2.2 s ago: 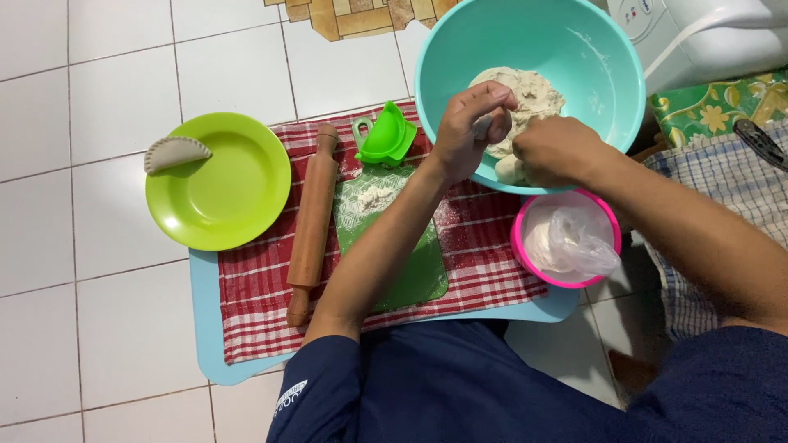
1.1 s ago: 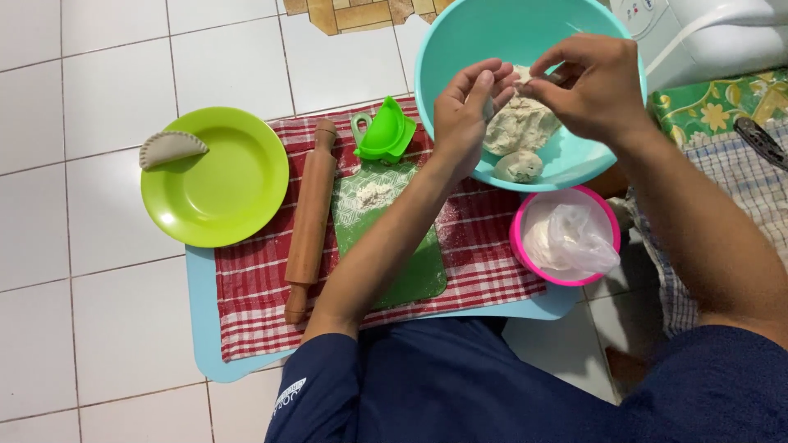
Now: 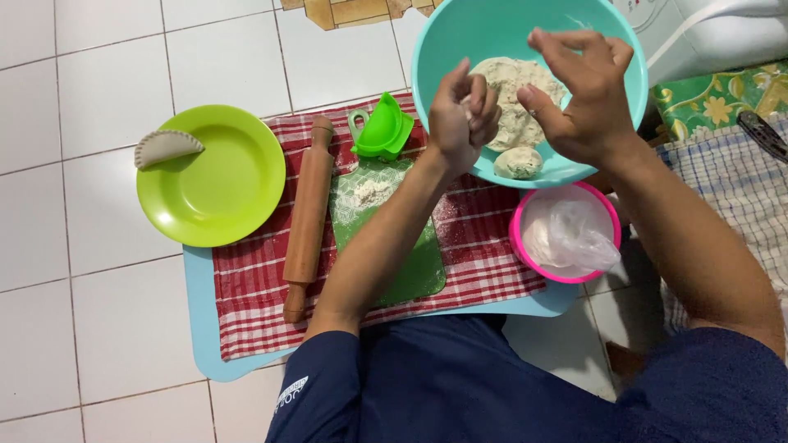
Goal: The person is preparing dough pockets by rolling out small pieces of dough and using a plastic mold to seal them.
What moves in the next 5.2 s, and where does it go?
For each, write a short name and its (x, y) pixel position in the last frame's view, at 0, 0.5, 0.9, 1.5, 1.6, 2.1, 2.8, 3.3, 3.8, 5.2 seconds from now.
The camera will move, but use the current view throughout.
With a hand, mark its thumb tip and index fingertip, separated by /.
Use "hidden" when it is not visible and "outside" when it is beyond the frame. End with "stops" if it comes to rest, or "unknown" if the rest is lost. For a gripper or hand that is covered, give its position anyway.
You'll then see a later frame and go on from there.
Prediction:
small dough ball: (469, 108) hidden hidden hidden hidden hidden (509, 94) hidden hidden hidden
left hand: (474, 62)/(474, 106) (497, 71)/(499, 90) (500, 73)/(516, 77) (493, 70)/(486, 117) (501, 78)/(485, 123) (512, 85)/(531, 90) (497, 64)/(512, 53) (476, 50)/(474, 112) (476, 50)/(488, 93) (482, 68)/(478, 115)
right hand: (519, 94)/(529, 47) (511, 172)/(518, 157) (514, 158)/(537, 162) (521, 160)/(530, 153) (524, 157)/(526, 158) (524, 151)/(525, 156) (507, 96)/(526, 84) (520, 86)/(518, 65) (531, 76)/(528, 64) (559, 58)/(556, 47)

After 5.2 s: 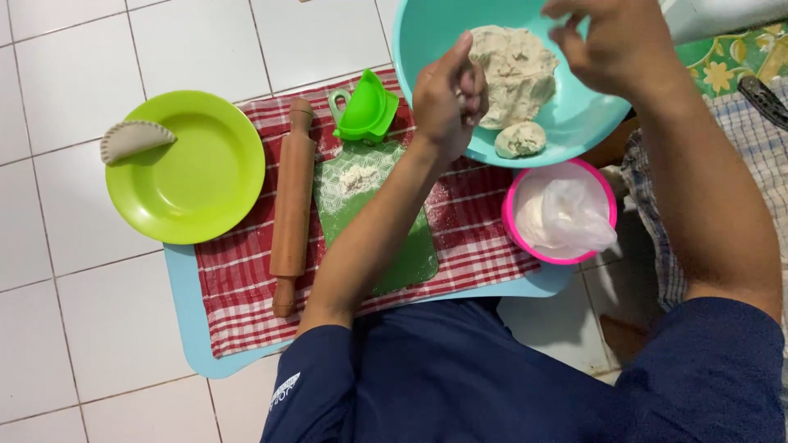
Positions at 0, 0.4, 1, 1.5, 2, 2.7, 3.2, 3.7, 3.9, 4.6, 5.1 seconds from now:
small dough ball: hidden hidden (471, 87) (464, 88) (473, 86) hidden hidden hidden hidden hidden (464, 68)
left hand: (469, 40)/(467, 94) (487, 50)/(487, 63) (472, 36)/(478, 8) (461, 29)/(465, 61) (464, 23)/(474, 52) (447, 41)/(547, 28) (471, 45)/(520, 40) (519, 4)/outside outside/(578, 9) (482, 16)/(478, 37) (476, 34)/(494, 35)
right hand: (553, 26)/(549, 13) (514, 55)/(516, 41) (498, 50)/(513, 41) (470, 84)/(472, 70) (471, 94)/(474, 72) (490, 84)/(482, 90) (541, 25)/(537, 75) (538, 14)/(528, 15) (542, 40)/(542, 74) (485, 57)/(497, 2) (495, 67)/(482, 43)

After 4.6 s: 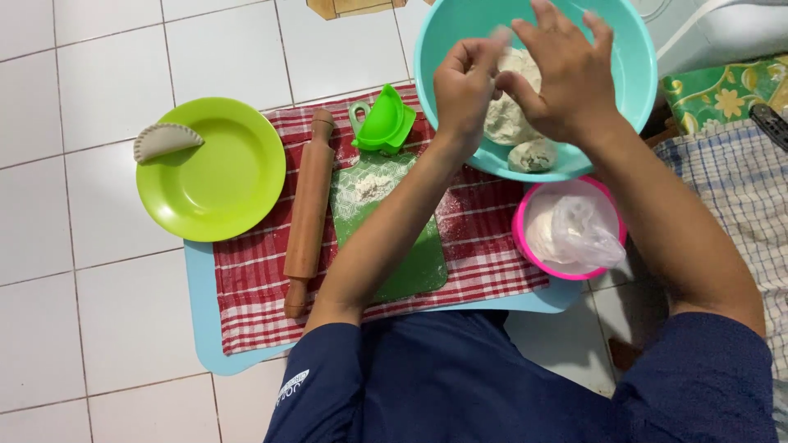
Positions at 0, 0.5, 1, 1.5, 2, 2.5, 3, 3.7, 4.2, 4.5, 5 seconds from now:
small dough ball: hidden (481, 85) (481, 86) (480, 87) hidden hidden hidden hidden (396, 195) (389, 196) (398, 205)
left hand: (500, 37)/(496, 57) (493, 54)/(511, 56) (498, 49)/(500, 63) (493, 42)/(492, 80) (512, 53)/(515, 70) (495, 41)/(499, 46) (502, 46)/(513, 43) (415, 98)/(428, 162) (396, 170)/(418, 168) (399, 191)/(404, 180) (393, 192)/(403, 179)
right hand: (501, 76)/(514, 25) (510, 86)/(499, 63) (500, 108)/(504, 63) (504, 107)/(505, 64) (499, 109)/(487, 81) (502, 99)/(497, 111) (504, 99)/(497, 107) (455, 340)/(448, 300) (377, 204)/(395, 179) (388, 199)/(391, 179) (387, 219)/(395, 188)

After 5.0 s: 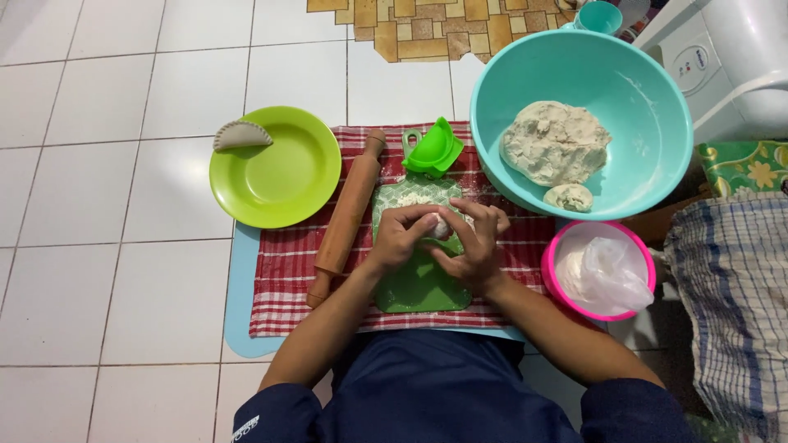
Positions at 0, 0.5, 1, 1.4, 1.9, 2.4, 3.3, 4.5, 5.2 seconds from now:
left hand: (437, 214)/(446, 204) (435, 216)/(444, 208) (436, 218)/(447, 211) (437, 216)/(440, 208) (439, 216)/(441, 215) (456, 236)/(455, 217) (454, 232)/(456, 217) (477, 250)/(512, 197) (611, 309)/(554, 279)
right hand: (426, 239)/(440, 210) (429, 240)/(443, 211) (434, 239)/(448, 213) (431, 238)/(451, 205) (433, 241)/(450, 210) (441, 230)/(447, 210) (442, 231)/(442, 218) (459, 238)/(467, 235) (456, 241)/(473, 206)

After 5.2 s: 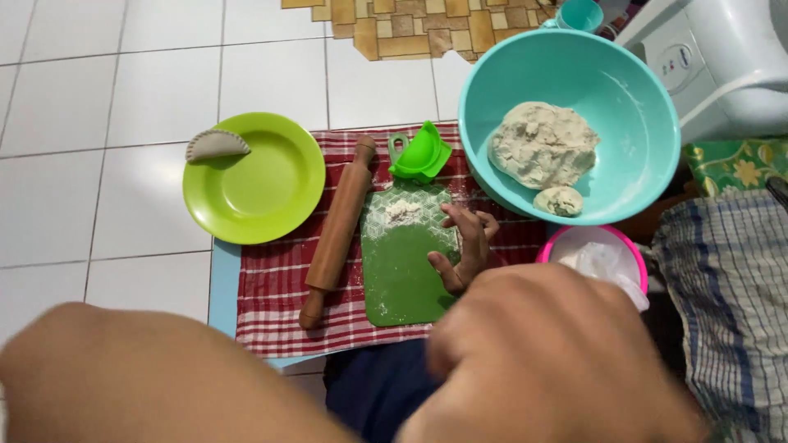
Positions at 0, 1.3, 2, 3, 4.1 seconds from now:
left hand: (595, 318)/(537, 286) (442, 228)/(448, 196) (456, 252)/(456, 214) (452, 249)/(457, 219) (450, 240)/(442, 209)
right hand: (437, 245)/(453, 208) (419, 242)/(434, 214) (440, 245)/(438, 228) (430, 240)/(435, 229) (444, 234)/(441, 227)

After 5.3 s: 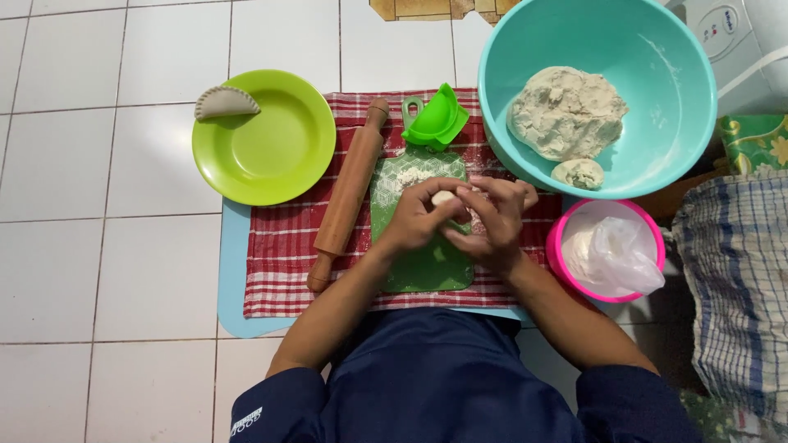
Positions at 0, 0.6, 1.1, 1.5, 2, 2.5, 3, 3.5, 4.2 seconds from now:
small dough ball: (443, 199) (445, 198) (447, 196) (448, 195) (448, 209) (455, 218) (454, 217) (455, 220) hidden
left hand: (462, 200)/(469, 188) (434, 183)/(421, 221) (439, 187)/(433, 206) (461, 206)/(460, 165) (466, 216)/(463, 207) (461, 207)/(469, 209) (468, 228)/(467, 212) (466, 229)/(470, 215) (451, 198)/(426, 216)
right hand: (438, 217)/(457, 190) (444, 226)/(448, 200) (442, 232)/(443, 206) (435, 207)/(452, 178) (439, 211)/(448, 186) (437, 215)/(450, 193) (450, 219)/(450, 199) (443, 221)/(450, 205) (421, 242)/(441, 199)

